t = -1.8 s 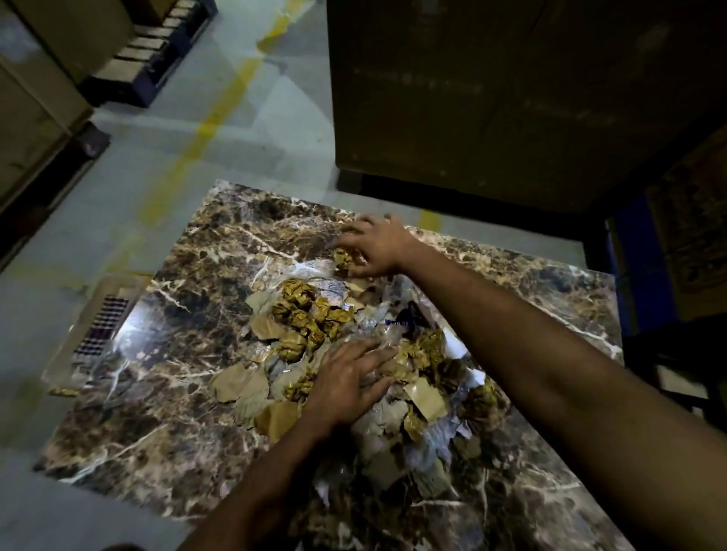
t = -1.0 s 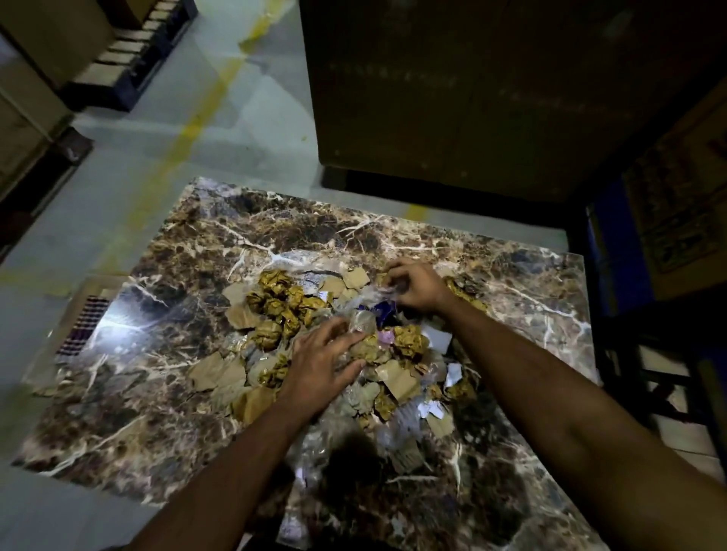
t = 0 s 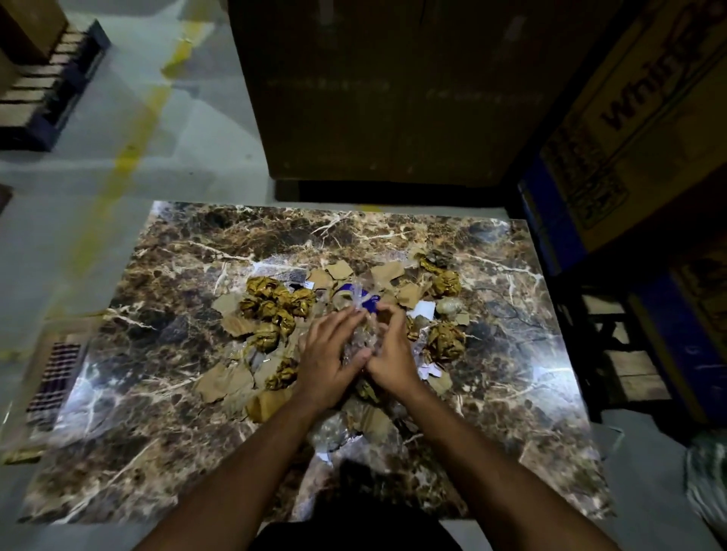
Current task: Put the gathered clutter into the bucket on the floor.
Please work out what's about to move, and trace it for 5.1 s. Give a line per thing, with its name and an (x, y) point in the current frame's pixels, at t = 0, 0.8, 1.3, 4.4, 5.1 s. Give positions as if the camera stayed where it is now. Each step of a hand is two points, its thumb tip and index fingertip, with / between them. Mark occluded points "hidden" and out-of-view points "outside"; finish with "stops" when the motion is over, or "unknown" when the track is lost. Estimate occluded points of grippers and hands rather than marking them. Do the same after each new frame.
pile of cardboard, tape and plastic scraps: (338, 347) (346, 341) (354, 352) (326, 352) (330, 360)
left hand: (366, 343)/(361, 309) (362, 363)/(362, 321) (361, 361)/(362, 318) (325, 373)/(313, 324) (268, 381)/(249, 357)
right hand: (357, 351)/(375, 306) (419, 278)/(413, 262) (424, 374)/(430, 326) (317, 372)/(332, 298) (427, 359)/(454, 324)

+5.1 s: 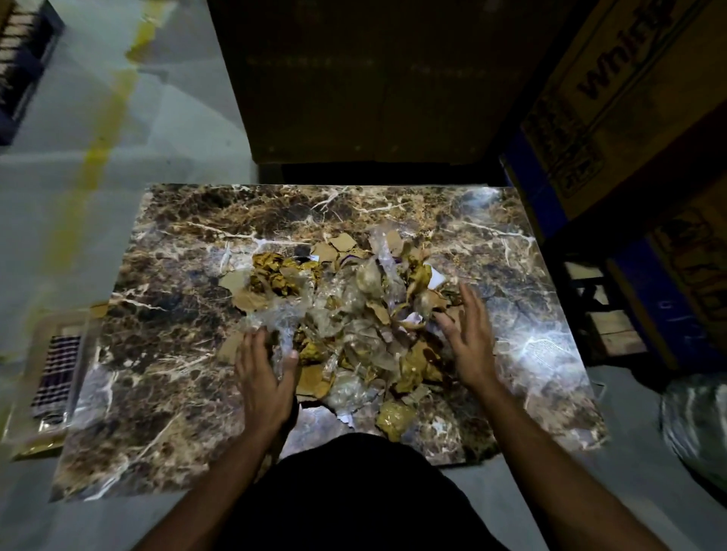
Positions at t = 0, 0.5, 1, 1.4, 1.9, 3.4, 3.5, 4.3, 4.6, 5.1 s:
pile of cardboard, tape and plastic scraps: (346, 324) (358, 318) (362, 314) (371, 301) (379, 293) (367, 296) (368, 299) (364, 303) (367, 312) (366, 315)
wad of clear plastic wrap: (354, 318) (358, 310) (358, 309) (359, 295) (359, 295) (354, 302) (355, 304) (351, 290) stops
left hand: (289, 348)/(265, 329) (288, 339)/(266, 317) (314, 389)/(285, 356) (264, 358)/(238, 339) (245, 249)/(236, 239) (241, 250)/(260, 245) (246, 283)/(259, 269) (291, 316)/(283, 301) (287, 363)/(268, 344) (337, 409)/(279, 359)
right hand: (441, 314)/(461, 282) (433, 339)/(458, 312) (380, 412)/(409, 364) (468, 326)/(482, 314) (460, 214)/(465, 204) (436, 213)/(422, 215) (437, 236)/(425, 230) (432, 296)/(440, 273) (443, 346)/(467, 314) (414, 392)/(449, 344)

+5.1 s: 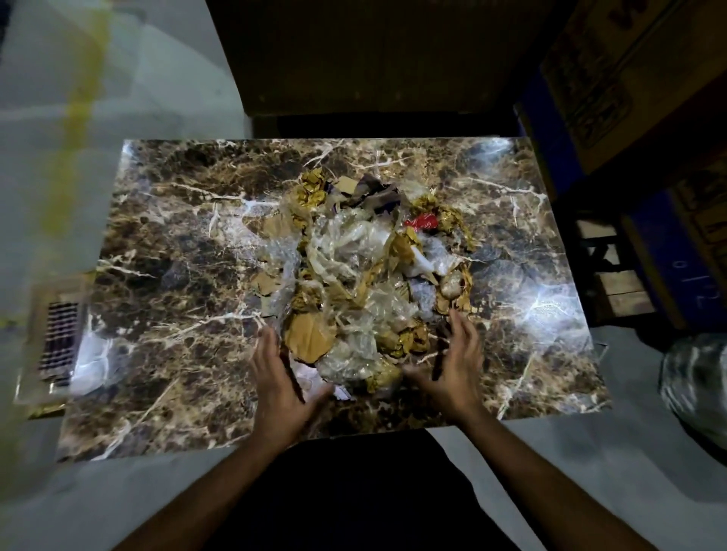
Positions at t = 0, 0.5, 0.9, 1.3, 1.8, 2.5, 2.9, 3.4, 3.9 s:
pile of cardboard, tape and plastic scraps: (358, 282) (359, 273) (361, 273) (363, 266) (364, 266) (367, 276) (361, 290) stops
wad of clear plastic wrap: (350, 256) (350, 256) (350, 256) (352, 253) (351, 246) (345, 236) (355, 242) (345, 209) (334, 210)
left hand: (330, 376)/(271, 327) (343, 379)/(296, 335) (334, 382)/(304, 356) (327, 291)/(289, 264) (350, 262)/(345, 241) (340, 241)/(355, 226) (340, 222)/(360, 226) (348, 208)/(340, 168) (371, 223)/(330, 188)
right hand: (409, 359)/(448, 310) (377, 379)/(387, 361) (387, 374)/(386, 366) (420, 259)/(426, 230) (365, 263)/(362, 243) (348, 237)/(362, 214) (352, 247)/(370, 219) (355, 212)/(369, 182) (357, 166)/(339, 178)

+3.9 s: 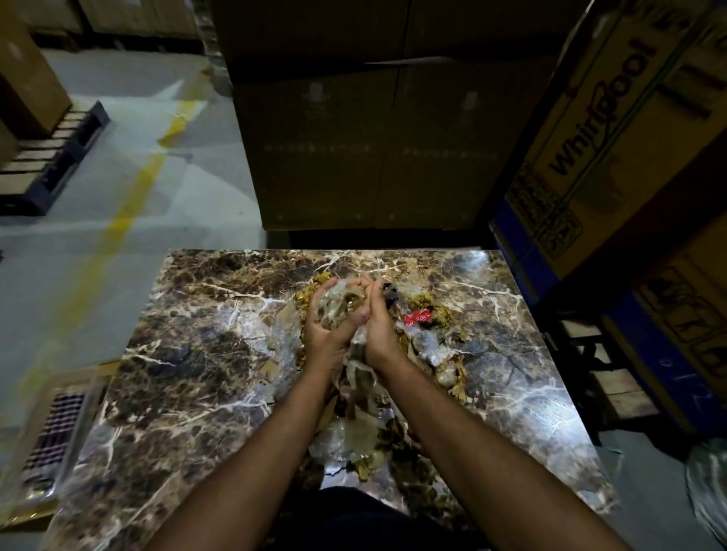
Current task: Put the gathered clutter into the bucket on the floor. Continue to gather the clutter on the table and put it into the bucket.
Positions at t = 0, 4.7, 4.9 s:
wad of clear plastic wrap: (343, 304) outside outside
left hand: (374, 314)/(342, 288) outside outside
right hand: (365, 272)/(348, 280) outside outside/(162, 507)

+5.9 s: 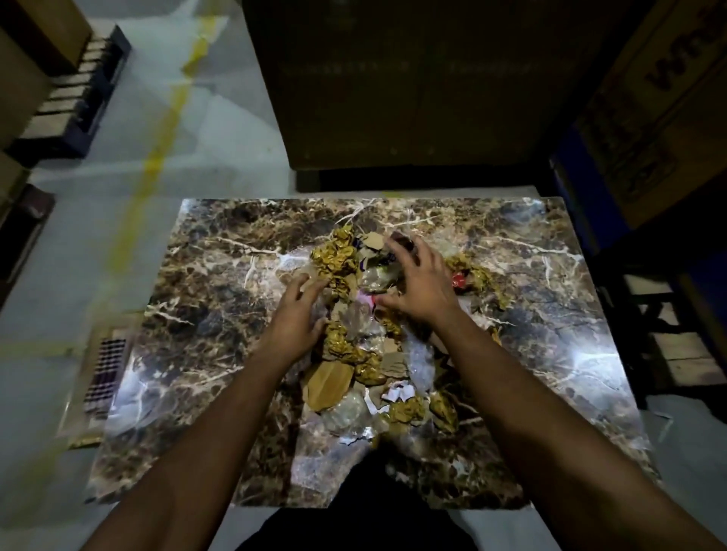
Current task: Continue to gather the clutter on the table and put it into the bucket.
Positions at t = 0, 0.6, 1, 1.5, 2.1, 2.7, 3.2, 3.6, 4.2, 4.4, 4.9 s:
pile of cardboard, tape and plastic scraps: (381, 324) (372, 328) (364, 337) (341, 360) (268, 501) stops
bunch of colored wrappers, plastic and brown tape: (375, 295) (360, 303) (361, 303) (350, 299) (349, 308) (354, 318) (354, 309) (350, 288) (337, 281) (339, 279) (272, 310)
left hand: (323, 323)/(326, 280) (347, 377)/(346, 310) (343, 346)/(339, 313) (335, 289)/(333, 270) (328, 284)/(327, 254) (288, 253)/(333, 231) (356, 346)/(345, 247) (326, 271)/(329, 250) (358, 282)/(338, 256) (357, 284)/(334, 259) (273, 290)/(256, 279)
right hand: (375, 298)/(389, 240) (381, 317)/(383, 290) (389, 308)/(389, 290) (344, 301)/(350, 290) (362, 291)/(350, 293) (337, 299)/(348, 303) (392, 258)/(370, 275) (356, 273)/(362, 263) (369, 246)/(330, 255) (376, 257)/(358, 242) (294, 274)/(276, 284)

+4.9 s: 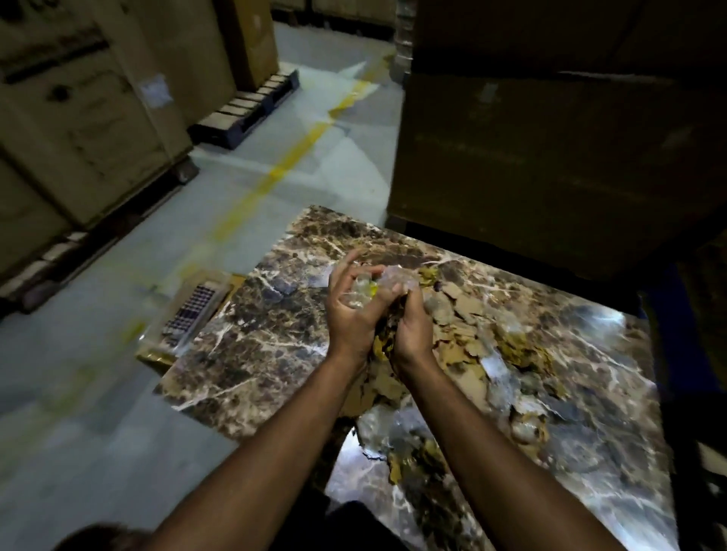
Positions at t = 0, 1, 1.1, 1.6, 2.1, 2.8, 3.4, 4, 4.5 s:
pile of cardboard, tape and plastic scraps: (454, 369) (454, 369) (454, 369) (454, 369) (454, 369) (454, 369) (454, 369) (454, 369) (431, 362)
bunch of colored wrappers, plastic and brown tape: (381, 295) outside outside outside outside outside outside outside hidden
left hand: (393, 278)/(383, 267) outside outside outside outside outside outside (326, 473)/(322, 427) (388, 468)/(390, 405)
right hand: (405, 277)/(381, 282) outside outside outside outside outside outside (328, 466)/(340, 415) (452, 471)/(473, 434)

